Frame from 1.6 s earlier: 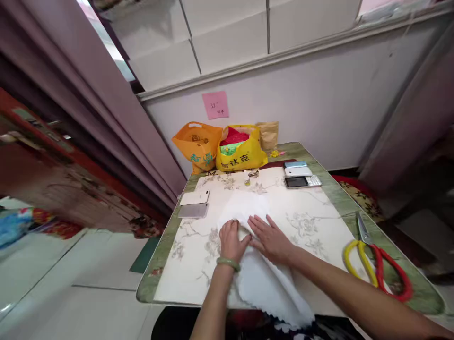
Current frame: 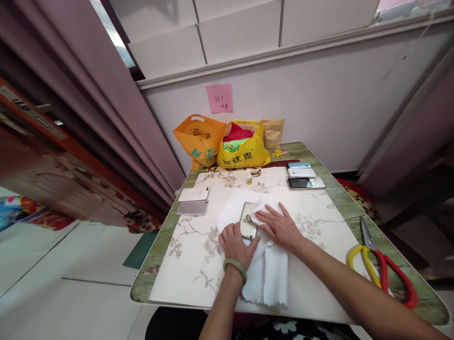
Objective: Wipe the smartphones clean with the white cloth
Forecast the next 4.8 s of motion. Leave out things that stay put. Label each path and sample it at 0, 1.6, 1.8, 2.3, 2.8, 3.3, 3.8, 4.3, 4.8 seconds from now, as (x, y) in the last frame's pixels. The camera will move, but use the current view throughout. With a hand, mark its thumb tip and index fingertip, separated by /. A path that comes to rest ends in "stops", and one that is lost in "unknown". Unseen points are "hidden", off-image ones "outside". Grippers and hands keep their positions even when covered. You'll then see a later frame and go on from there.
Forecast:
white cloth: (261, 251) (258, 250) (264, 247) (270, 244) (259, 243) (257, 249) (254, 249) (250, 246) (258, 247)
left hand: (255, 237)/(242, 225) (249, 230)/(247, 225) (248, 224)/(247, 226) (243, 213)/(250, 213) (248, 217)/(252, 214) (242, 220)/(249, 217) (243, 221)/(247, 213) (247, 221)/(249, 220) (247, 223)/(248, 211)
right hand: (262, 228)/(254, 217) (275, 234)/(268, 230) (293, 218)/(293, 218) (308, 218)/(310, 218) (277, 220)/(272, 214) (256, 221)/(257, 222) (258, 225)/(259, 226) (241, 209)/(242, 208) (258, 221)/(258, 221)

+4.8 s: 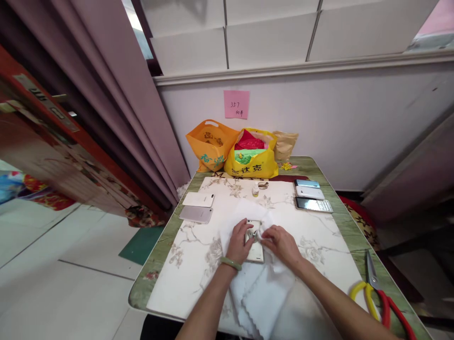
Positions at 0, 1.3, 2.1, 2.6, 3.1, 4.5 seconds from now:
gold smartphone with ring holder: (254, 241) (253, 241) (254, 242) (258, 239) (252, 229) (247, 233)
left hand: (251, 239)/(254, 228) (251, 236)/(253, 223) (252, 236)/(254, 235) (259, 232)/(260, 230) (245, 227)/(243, 229) (239, 249)/(236, 229)
right hand: (263, 240)/(263, 240) (264, 226)/(264, 228) (261, 224)/(258, 227) (281, 241)/(276, 241) (274, 232)/(269, 231) (265, 222)/(261, 222)

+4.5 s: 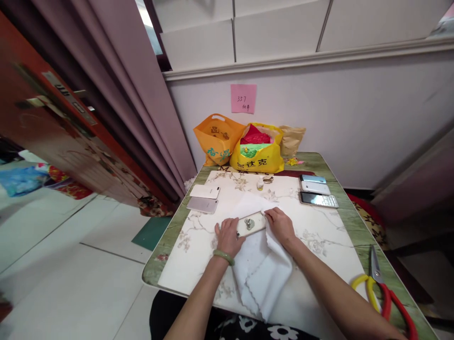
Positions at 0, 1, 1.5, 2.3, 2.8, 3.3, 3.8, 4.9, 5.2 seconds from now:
gold smartphone with ring holder: (250, 224) (255, 219) (255, 220) (256, 227) (255, 225) (257, 225) (245, 233) (257, 225) (255, 225)
left hand: (243, 238)/(240, 219) (252, 235)/(242, 219) (251, 234)/(244, 221) (249, 239)/(247, 222) stops
right hand: (268, 214)/(264, 214) (262, 229)/(256, 227) (262, 226)/(260, 225) (266, 215)/(263, 216) (265, 218)/(261, 215) (268, 226)/(265, 222) (248, 233)/(245, 231) (271, 221)/(266, 217) (263, 216)/(258, 216)

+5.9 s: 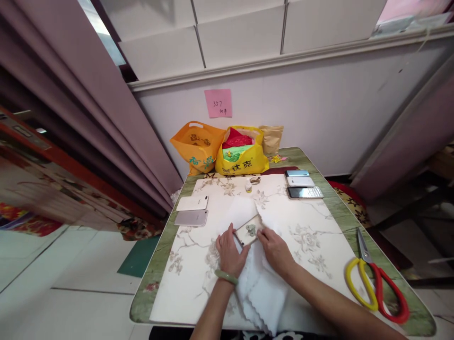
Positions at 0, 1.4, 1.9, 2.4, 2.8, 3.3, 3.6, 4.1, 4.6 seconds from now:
left hand: (246, 244)/(233, 225) (245, 244)/(240, 230) (257, 226)/(253, 230) (249, 228)/(249, 230) (246, 225)/(247, 230) (248, 228)/(248, 232) (247, 228)/(248, 231) (248, 234)/(245, 232) (246, 242)/(237, 224)
right hand: (264, 240)/(255, 234) (267, 227)/(257, 219) (270, 228)/(269, 221) (289, 215)/(286, 213) (269, 219)/(267, 221) (263, 224)/(260, 225) (263, 226)/(260, 228) (262, 238)/(255, 230) (260, 239)/(255, 227)

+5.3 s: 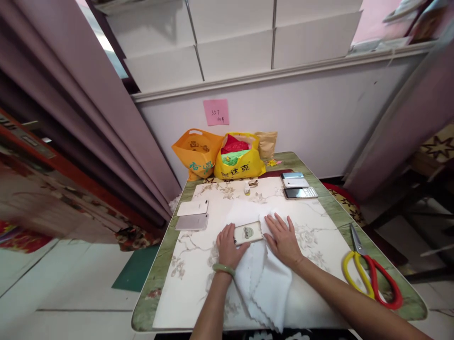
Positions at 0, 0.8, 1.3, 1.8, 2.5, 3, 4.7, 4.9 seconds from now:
left hand: (246, 243)/(235, 225) (245, 242)/(234, 226) (245, 242)/(236, 226) (244, 242)/(234, 226) (247, 247)/(239, 235) (258, 250)/(242, 232) (247, 248)/(241, 231) (248, 247)/(245, 234)
right hand: (268, 234)/(265, 219) (262, 242)/(263, 231) (263, 241)/(263, 231) (264, 240)/(263, 229) (273, 233)/(267, 228) (267, 229)/(263, 219) (274, 223)/(272, 218) (280, 218)/(279, 212)

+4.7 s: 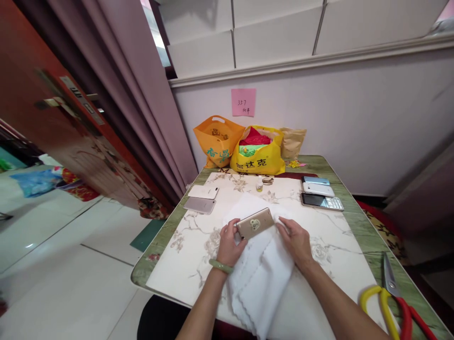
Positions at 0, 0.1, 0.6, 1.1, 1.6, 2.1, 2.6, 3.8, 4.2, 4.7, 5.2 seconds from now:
gold smartphone with ring holder: (255, 223) (255, 225) (247, 232) (255, 225) (258, 201) (243, 215) (244, 219) (250, 224) (264, 241) stops
white cloth: (260, 264) (261, 268) (256, 267) (256, 260) (269, 249) (269, 243) (260, 260) (260, 258) (264, 261) stops
left hand: (244, 241)/(242, 223) (245, 240)/(244, 227) (248, 237)/(247, 237) (249, 237)/(246, 232) (240, 197)/(250, 192) (230, 207)/(244, 202) (236, 213)/(253, 211) (241, 214)/(257, 213) (259, 220)/(272, 229) (259, 220)/(273, 230) (259, 219)/(274, 233)
right hand: (279, 224)/(278, 219) (287, 219)/(288, 214) (253, 224)/(248, 217) (270, 214)/(267, 210) (276, 208)/(273, 216) (309, 205)/(295, 200) (265, 225)/(260, 211) (266, 222)/(263, 217) (269, 219)/(265, 214) (268, 217)/(265, 213) (271, 214)/(267, 212)

